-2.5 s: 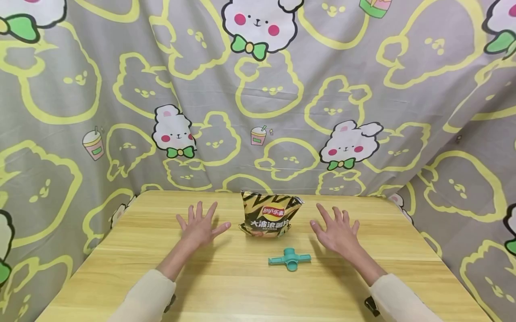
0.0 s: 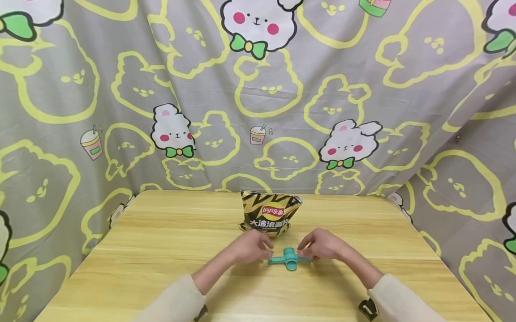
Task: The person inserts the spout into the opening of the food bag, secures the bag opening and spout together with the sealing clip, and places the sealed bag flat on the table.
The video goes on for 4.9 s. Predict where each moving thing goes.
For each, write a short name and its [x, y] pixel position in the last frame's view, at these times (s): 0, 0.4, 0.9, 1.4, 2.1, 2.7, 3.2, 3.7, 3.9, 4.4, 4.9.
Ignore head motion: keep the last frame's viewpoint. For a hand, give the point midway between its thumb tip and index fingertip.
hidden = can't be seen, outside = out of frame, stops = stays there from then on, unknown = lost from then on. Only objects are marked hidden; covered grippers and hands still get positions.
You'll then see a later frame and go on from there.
teal plastic spout: [289, 257] [289, 257] [289, 256] [290, 253] [286, 247] [284, 245] [284, 244] [285, 244] stops
teal sealing clip: [286, 260] [285, 260] [284, 258] [284, 256] [283, 250] [287, 251] stops
left hand: [273, 256] [275, 256] [275, 254] [274, 252] [274, 248] stops
right hand: [300, 255] [301, 259] [301, 261] [302, 259] [297, 254] [286, 243] [283, 244] [285, 246] [285, 246] [287, 248] [288, 250]

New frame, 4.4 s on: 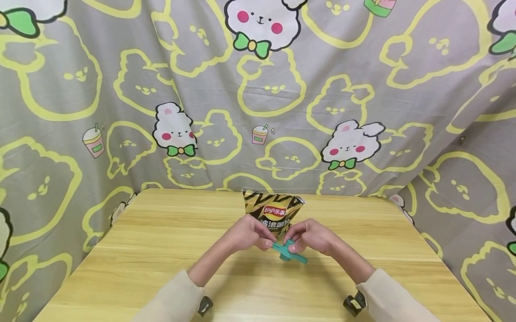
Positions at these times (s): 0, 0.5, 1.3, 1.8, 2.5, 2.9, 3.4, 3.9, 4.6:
teal plastic spout: [288, 246] [289, 247] [289, 247] [289, 245] [291, 244] [293, 245] [294, 244] [295, 242] [301, 231]
left hand: [274, 246] [276, 246] [274, 255] [268, 260] [270, 256] [279, 240] [290, 210] [294, 191] [289, 198]
right hand: [288, 249] [289, 250] [288, 249] [289, 246] [291, 246] [294, 245] [294, 243] [295, 241] [301, 229]

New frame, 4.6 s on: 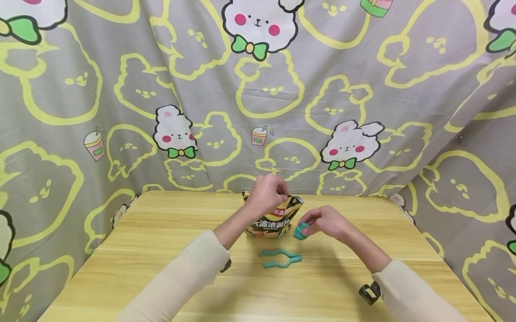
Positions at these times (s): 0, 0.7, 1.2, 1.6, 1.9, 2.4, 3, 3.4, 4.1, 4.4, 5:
teal plastic spout: [301, 232] [310, 199] [306, 196] [304, 197] [303, 197] stops
right hand: [301, 230] [312, 197] [308, 195] [305, 196] [304, 197] stops

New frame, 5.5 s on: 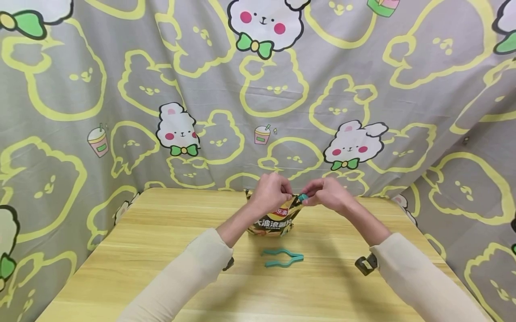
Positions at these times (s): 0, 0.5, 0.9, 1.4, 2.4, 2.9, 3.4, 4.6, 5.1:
right hand: [303, 200] [306, 199] [306, 199] [307, 199] [307, 199] [311, 206] [310, 231] [294, 264] [297, 266]

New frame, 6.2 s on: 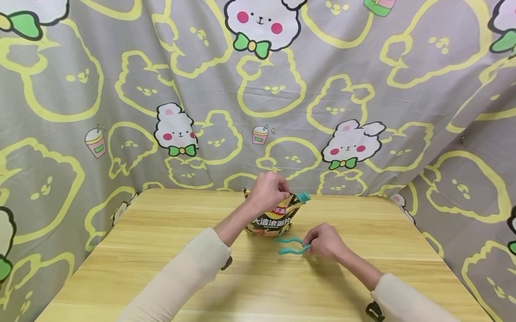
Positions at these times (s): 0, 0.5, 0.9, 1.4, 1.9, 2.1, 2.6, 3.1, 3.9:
teal sealing clip: [296, 246] [307, 232] [314, 222] [321, 212] [319, 211] [315, 209] [309, 207] [302, 203] [297, 199]
right hand: [310, 252] [319, 239] [326, 231] [335, 222] [331, 220] [327, 218] [320, 217] [313, 214] [309, 211]

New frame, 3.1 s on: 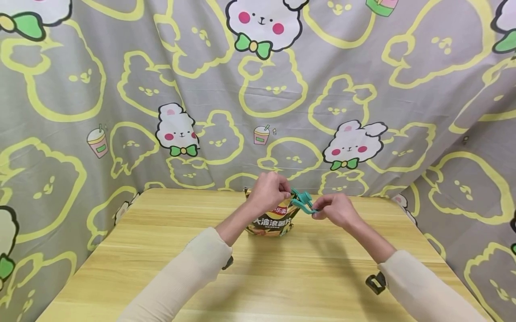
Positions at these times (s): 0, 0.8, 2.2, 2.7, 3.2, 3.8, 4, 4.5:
teal sealing clip: [303, 204] [298, 199] stops
right hand: [314, 215] [310, 211] [306, 208] stops

